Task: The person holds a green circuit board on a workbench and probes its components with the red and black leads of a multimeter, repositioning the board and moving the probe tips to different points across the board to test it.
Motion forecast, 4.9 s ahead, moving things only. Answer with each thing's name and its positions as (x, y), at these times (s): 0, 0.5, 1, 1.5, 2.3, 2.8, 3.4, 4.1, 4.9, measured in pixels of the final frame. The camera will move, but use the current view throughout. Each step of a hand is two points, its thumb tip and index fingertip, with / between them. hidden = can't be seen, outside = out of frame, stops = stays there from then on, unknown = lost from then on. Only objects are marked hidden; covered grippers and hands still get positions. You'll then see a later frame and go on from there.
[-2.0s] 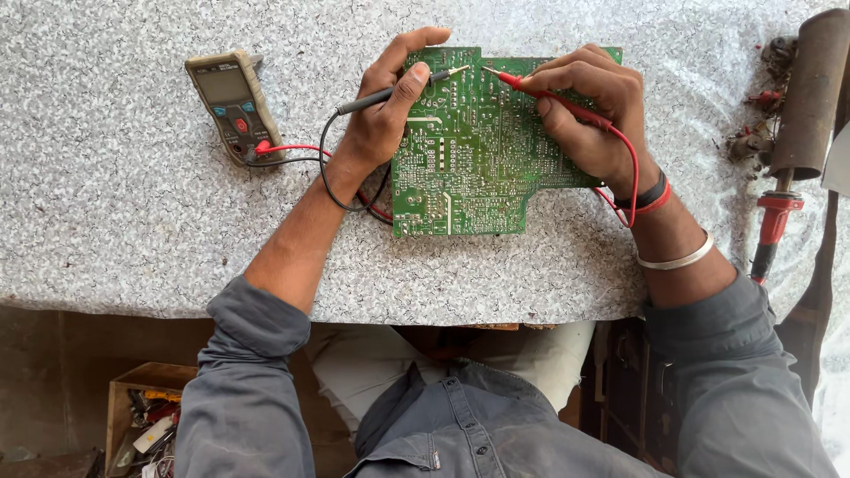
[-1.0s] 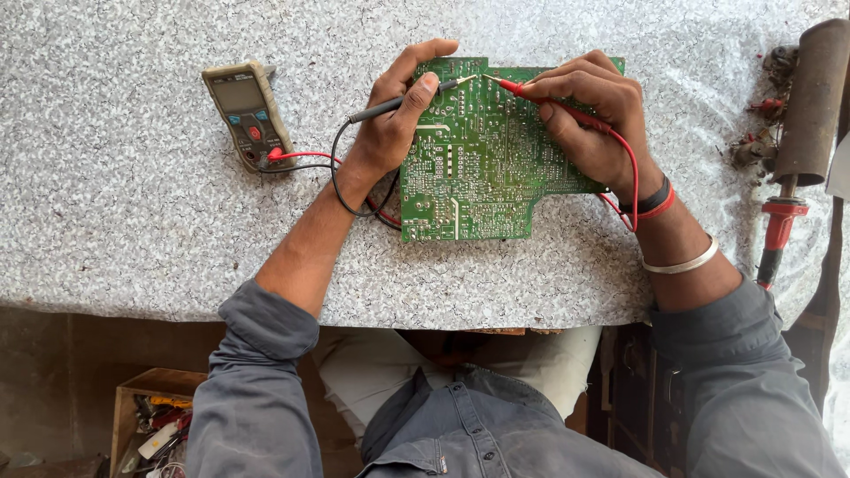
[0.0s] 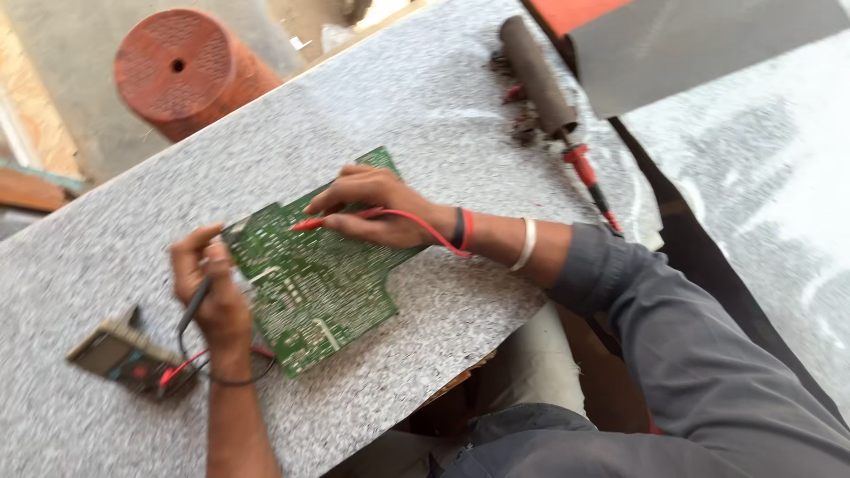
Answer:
red multimeter probe: (335, 219) (340, 203) (331, 240) (334, 242) (346, 250) (345, 244) (352, 244) (367, 213) (341, 243)
black multimeter probe: (199, 295) (241, 297) (269, 310) (263, 311) (265, 308) (259, 311) (265, 309) (274, 302) (270, 328)
left hand: (216, 247)/(221, 234) (274, 265)/(252, 261) (304, 292)/(291, 279) (303, 296)/(292, 277) (303, 295)/(298, 274) (296, 299)/(291, 282) (300, 299)/(299, 283) (306, 291)/(304, 282) (305, 305)/(308, 281)
right hand: (331, 226)/(313, 213) (343, 217)/(305, 184) (321, 271)/(303, 255) (324, 267)/(308, 259) (327, 275)/(323, 263) (324, 270)/(319, 259) (327, 286)/(334, 265) (330, 219)/(314, 222) (438, 250)/(429, 204)

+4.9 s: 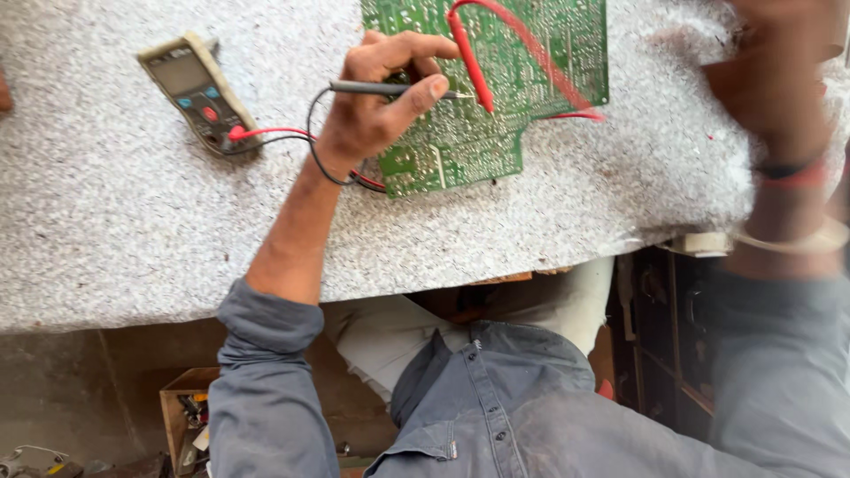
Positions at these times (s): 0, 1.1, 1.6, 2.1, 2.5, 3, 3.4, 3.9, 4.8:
green circuit board: (481, 82) (481, 82) (481, 82) (481, 82) (481, 82) (485, 50) (487, 45) (496, 43) (497, 45)
red multimeter probe: (471, 64) (471, 64) (471, 64) (471, 64) (486, 23) outside outside (584, 2) (587, 5)
black multimeter probe: (393, 89) (390, 61) (403, 55) (396, 69) (386, 69) (393, 62) (395, 57) stops
left hand: (448, 79)/(459, 54) (441, 50)/(448, 26) (454, 46)/(460, 24) (452, 62)/(452, 39) (444, 60)/(415, 57) (444, 38)/(424, 47) stops

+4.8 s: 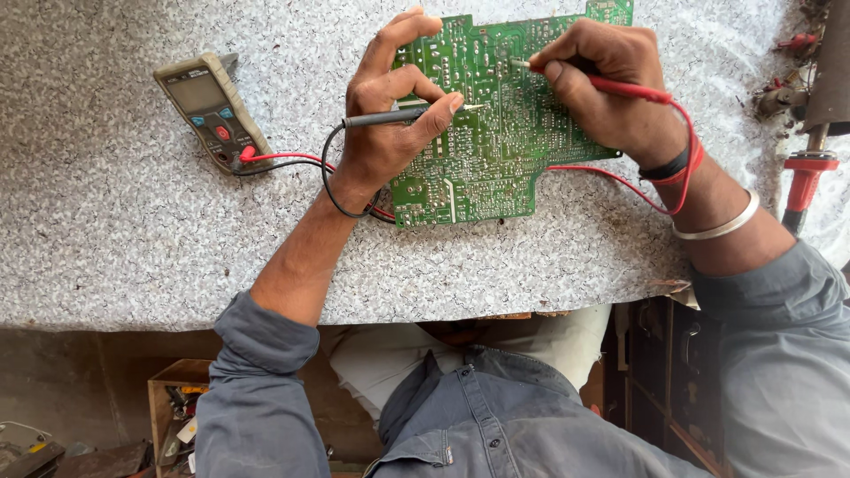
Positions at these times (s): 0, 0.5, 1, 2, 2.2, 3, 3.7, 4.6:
red multimeter probe: (598, 82) (599, 90) (647, 60) (591, 95) (593, 94) (587, 95) (560, 93) (576, 94)
black multimeter probe: (405, 116) (406, 116) (401, 118) (393, 88) (391, 89) (388, 94) stops
left hand: (457, 105)/(439, 111) (460, 105)/(440, 110) (455, 103)/(436, 111) (436, 82)/(426, 38) (436, 81)/(428, 39) (432, 86)/(429, 52) (433, 90)/(428, 56) (432, 99)/(444, 79)
right hand: (551, 65)/(547, 77) (550, 74)/(546, 80) (600, 43)/(578, 56) (540, 77)/(540, 77) (538, 79)/(540, 81) (534, 95)/(550, 80) (518, 101)/(523, 92) (533, 96)/(540, 93)

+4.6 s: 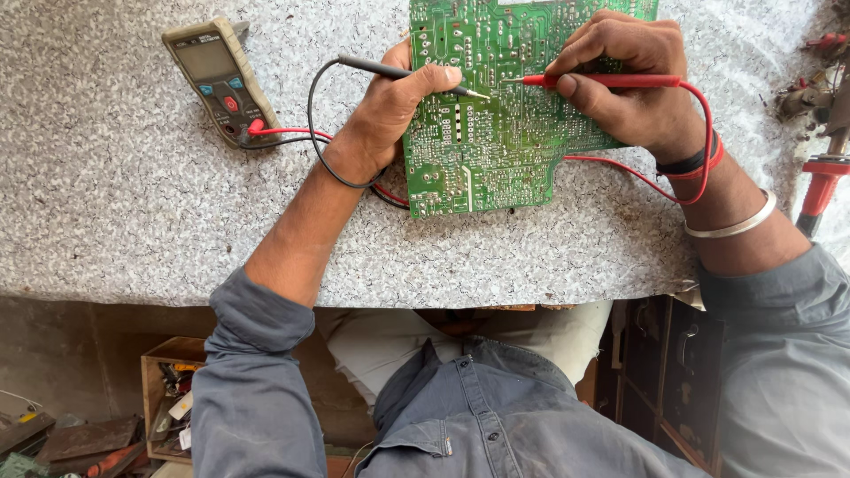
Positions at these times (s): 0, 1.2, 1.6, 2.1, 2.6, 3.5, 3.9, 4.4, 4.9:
green circuit board: (522, 100) (523, 106) (523, 109) (524, 103) (524, 103) (513, 89) (519, 108) (518, 120) (517, 125)
red multimeter probe: (602, 81) (605, 90) (603, 91) (606, 91) (603, 88) (743, 42) (585, 119) (592, 133) (605, 109)
left hand: (452, 78)/(465, 58) (457, 87)/(459, 67) (458, 91)/(458, 68) (459, 90)/(461, 82) (462, 88)/(469, 75) (441, 81)/(441, 88) (448, 92)/(445, 104) (452, 101)/(449, 114) (462, 113)/(441, 120)
right hand: (558, 79)/(565, 77) (561, 94)/(562, 83) (560, 95)/(562, 85) (562, 93)/(562, 84) (565, 85)/(565, 73) outside (537, 112)/(530, 94) (531, 137)/(525, 127) (545, 103)/(545, 100)

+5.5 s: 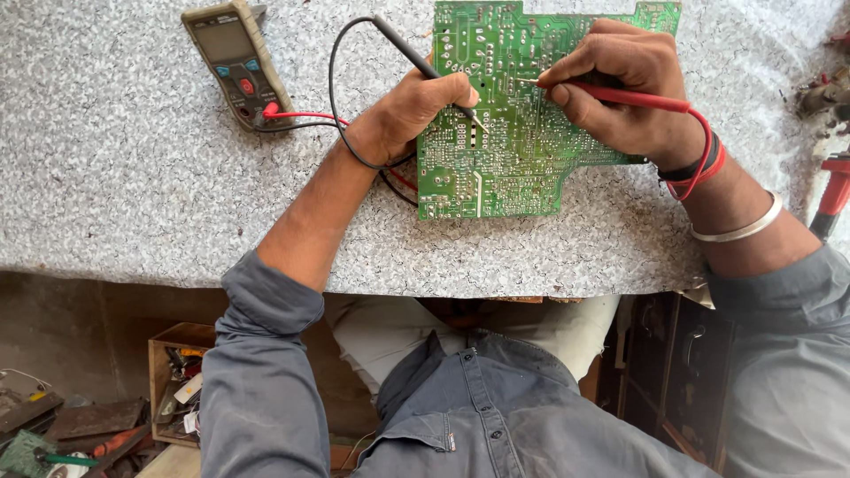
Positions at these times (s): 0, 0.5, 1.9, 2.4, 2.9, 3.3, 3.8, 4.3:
green circuit board: (537, 110) (538, 108) (551, 99) (553, 92) (532, 97) (525, 91) stops
red multimeter probe: (611, 94) (612, 92) (626, 103) (613, 104) (618, 86) (621, 71) (620, 66) (622, 58)
black multimeter probe: (425, 68) (430, 67) (420, 58) (421, 57) (404, 45) (409, 42) (410, 46) (404, 47)
left hand: (472, 91)/(468, 108) (455, 52)/(470, 32) (463, 32)/(451, 64) (468, 30)/outside (452, 21)/(428, 62) (454, 20)/(433, 62) (460, 24)/(438, 50) (461, 22)/outside

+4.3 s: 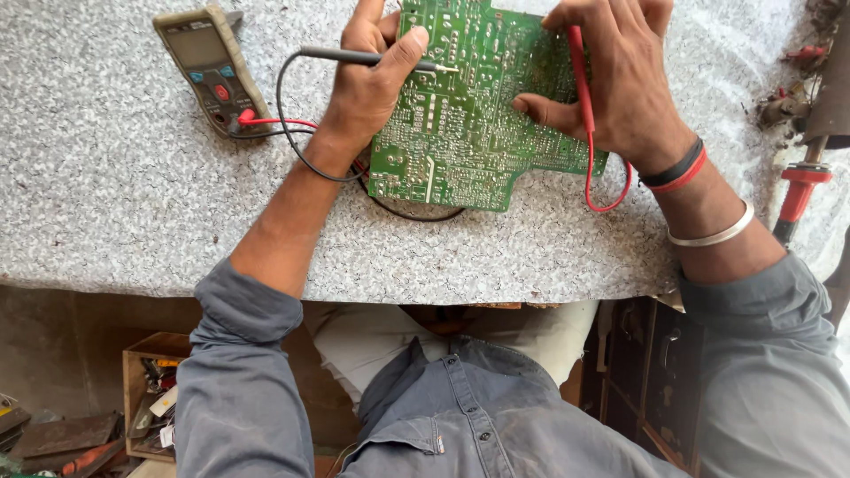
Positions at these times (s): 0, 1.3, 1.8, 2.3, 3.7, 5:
red multimeter probe: (580, 74) (585, 84) (583, 78) (586, 70) (585, 89) (594, 96)
right hand: (524, 105)/(563, 32) (530, 75)/(536, 66) (532, 77)/(538, 62) (532, 73)/(539, 60) (531, 89)/(535, 64) (552, 81)/(554, 65)

